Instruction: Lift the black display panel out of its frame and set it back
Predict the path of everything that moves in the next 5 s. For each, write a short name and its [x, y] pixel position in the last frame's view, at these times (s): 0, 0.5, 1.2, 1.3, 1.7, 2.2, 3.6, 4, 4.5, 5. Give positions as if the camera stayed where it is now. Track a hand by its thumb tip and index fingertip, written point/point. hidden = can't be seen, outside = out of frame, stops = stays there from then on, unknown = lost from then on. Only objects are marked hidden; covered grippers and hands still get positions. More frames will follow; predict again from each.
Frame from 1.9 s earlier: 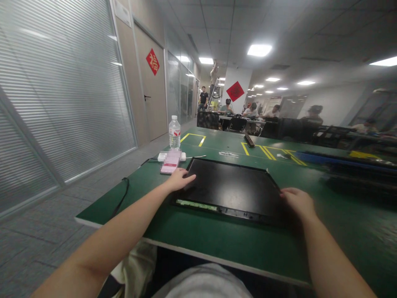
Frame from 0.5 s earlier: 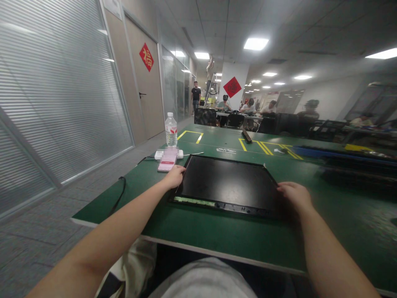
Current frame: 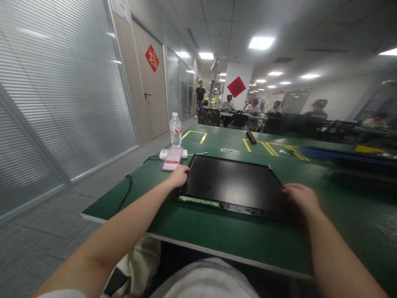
left hand: [184, 174]/[193, 172] [186, 174]/[192, 172] [196, 186]/[200, 175] [196, 190]/[201, 178] [193, 196]/[203, 181] [196, 194]/[204, 181] [189, 172]/[195, 163] [194, 171]/[192, 162] [197, 173]/[194, 163] [197, 172]/[196, 163]
right hand: [287, 190]/[284, 188] [288, 190]/[284, 188] [283, 187]/[278, 184] [279, 189]/[274, 183] [275, 191]/[269, 187] [277, 190]/[270, 186] [285, 196]/[279, 190] stops

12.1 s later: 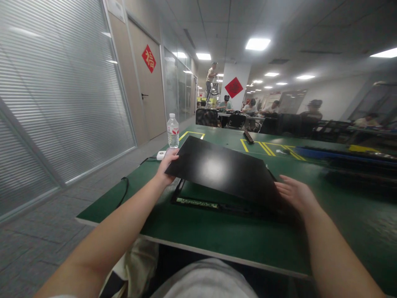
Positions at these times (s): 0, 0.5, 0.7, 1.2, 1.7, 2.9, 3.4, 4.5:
black display panel: [223, 171] [228, 175] [228, 176] [229, 178] stops
left hand: [180, 158]/[183, 150] [187, 167]/[187, 159] [189, 168]/[189, 160] [190, 170]/[190, 161] [190, 171]/[190, 164] [190, 174]/[193, 166] stops
right hand: [281, 182]/[280, 178] [284, 184]/[282, 181] [283, 184]/[282, 182] [286, 182]/[283, 182] [283, 184]/[279, 183] [280, 187]/[276, 187] stops

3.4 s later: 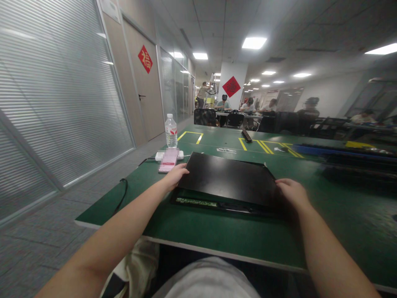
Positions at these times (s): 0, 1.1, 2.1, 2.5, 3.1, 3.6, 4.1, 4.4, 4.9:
left hand: [189, 174]/[194, 166] [190, 173]/[194, 164] [191, 173]/[191, 170] [188, 174]/[190, 176] stops

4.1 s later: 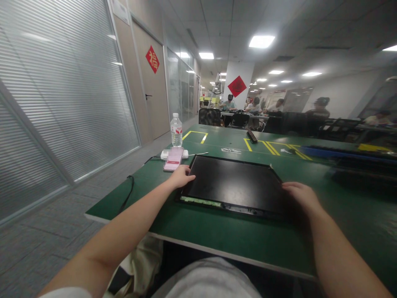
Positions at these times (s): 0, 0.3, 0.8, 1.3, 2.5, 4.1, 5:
left hand: [195, 177]/[193, 177] [194, 177]/[193, 178] [195, 178]/[193, 176] [194, 177]/[193, 176] [192, 197]/[204, 181] unknown
right hand: [285, 188]/[282, 186] [286, 188]/[282, 186] [285, 187]/[282, 186] [285, 188]/[281, 187] [277, 190]/[270, 183] [276, 190]/[269, 187] [275, 190]/[269, 187]

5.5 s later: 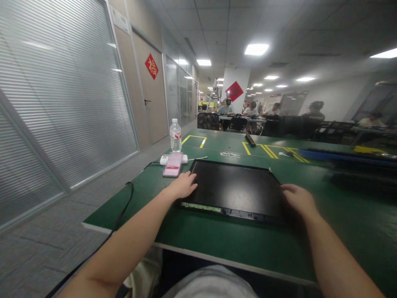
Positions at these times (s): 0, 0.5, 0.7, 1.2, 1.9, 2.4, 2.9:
left hand: [197, 185]/[197, 175] [187, 181]/[194, 176] [188, 180]/[195, 173] [197, 175]/[193, 166] [201, 181]/[198, 168] [201, 178]/[199, 166] [199, 176]/[199, 164]

